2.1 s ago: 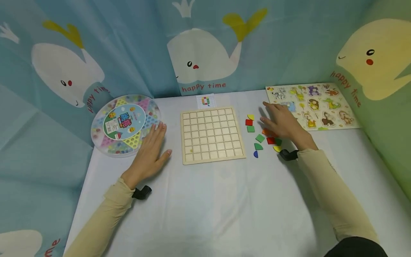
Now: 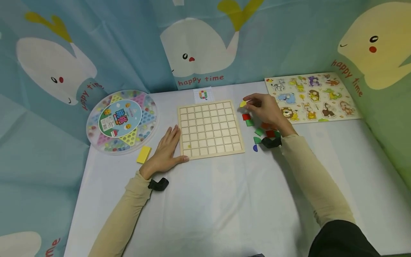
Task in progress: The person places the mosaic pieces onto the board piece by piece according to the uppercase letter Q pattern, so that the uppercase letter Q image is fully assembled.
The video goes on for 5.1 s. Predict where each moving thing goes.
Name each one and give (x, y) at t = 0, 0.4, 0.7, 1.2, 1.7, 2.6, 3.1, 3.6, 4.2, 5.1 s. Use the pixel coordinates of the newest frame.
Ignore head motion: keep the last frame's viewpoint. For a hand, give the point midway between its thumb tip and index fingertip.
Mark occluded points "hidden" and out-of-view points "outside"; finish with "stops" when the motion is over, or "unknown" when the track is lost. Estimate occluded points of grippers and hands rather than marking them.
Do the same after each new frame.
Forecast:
yellow quarter-circle mosaic piece: (243, 104) (229, 103) (216, 105) (204, 111) (199, 112) stops
right hand: (253, 104) (239, 102) (226, 105) (214, 111) (209, 112) (208, 114) (208, 114) (235, 108) (254, 115) (254, 113)

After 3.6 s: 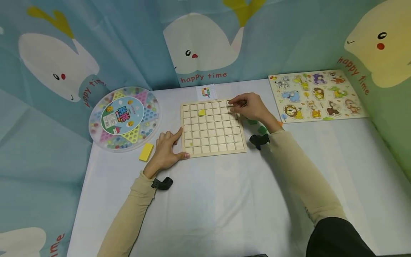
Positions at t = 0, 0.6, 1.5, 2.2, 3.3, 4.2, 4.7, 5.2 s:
red square mosaic piece: (249, 114) (249, 115) (249, 113) (236, 106) (212, 109) (209, 111) stops
right hand: (238, 107) (257, 113) (258, 111) (245, 105) (221, 110) stops

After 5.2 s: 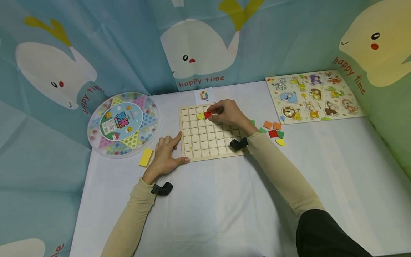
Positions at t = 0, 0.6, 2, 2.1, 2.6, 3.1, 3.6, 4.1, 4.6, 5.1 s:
yellow quarter-circle mosaic piece: (281, 142) (281, 142) (281, 142) (281, 142) (281, 143) (282, 140) (271, 132) (255, 124) (237, 119) (224, 114)
right hand: (217, 115) (245, 116) (288, 143) (288, 144) (289, 145) (290, 138) (279, 129) (262, 125) (245, 120) (231, 115)

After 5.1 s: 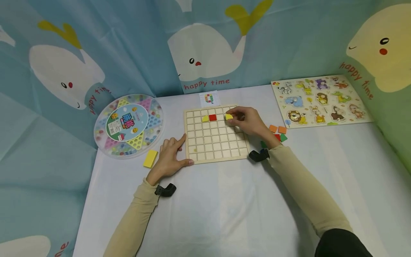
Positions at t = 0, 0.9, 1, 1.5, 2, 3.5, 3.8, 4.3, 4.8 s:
yellow quarter-circle mosaic piece: (229, 116) (221, 116) stops
green square mosaic piece: (256, 126) (256, 126) (256, 126) (256, 126) (256, 126) (256, 126) (255, 126) (255, 124) (245, 119)
right hand: (236, 118) (228, 117) (228, 117) (229, 117) (228, 118) (264, 126) (265, 127) (263, 123) (253, 119)

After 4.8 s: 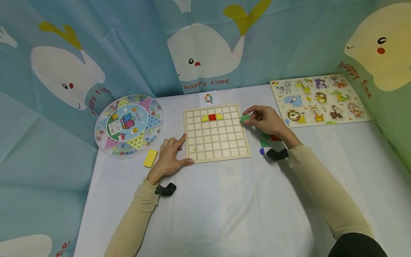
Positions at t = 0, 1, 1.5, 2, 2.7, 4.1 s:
green square mosaic piece: (245, 119) (223, 119) (221, 122) stops
right hand: (252, 119) (233, 119) (231, 122) (231, 123) (231, 123) (262, 124)

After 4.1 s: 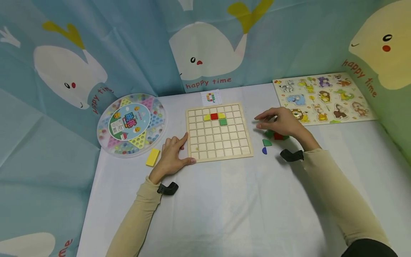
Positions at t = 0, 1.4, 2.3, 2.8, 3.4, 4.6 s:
green square mosaic piece: (268, 133) (267, 135) (251, 123) (241, 124) (232, 125) (225, 128)
right hand: (265, 123) (276, 134) (258, 121) (249, 123) (241, 125) (233, 130)

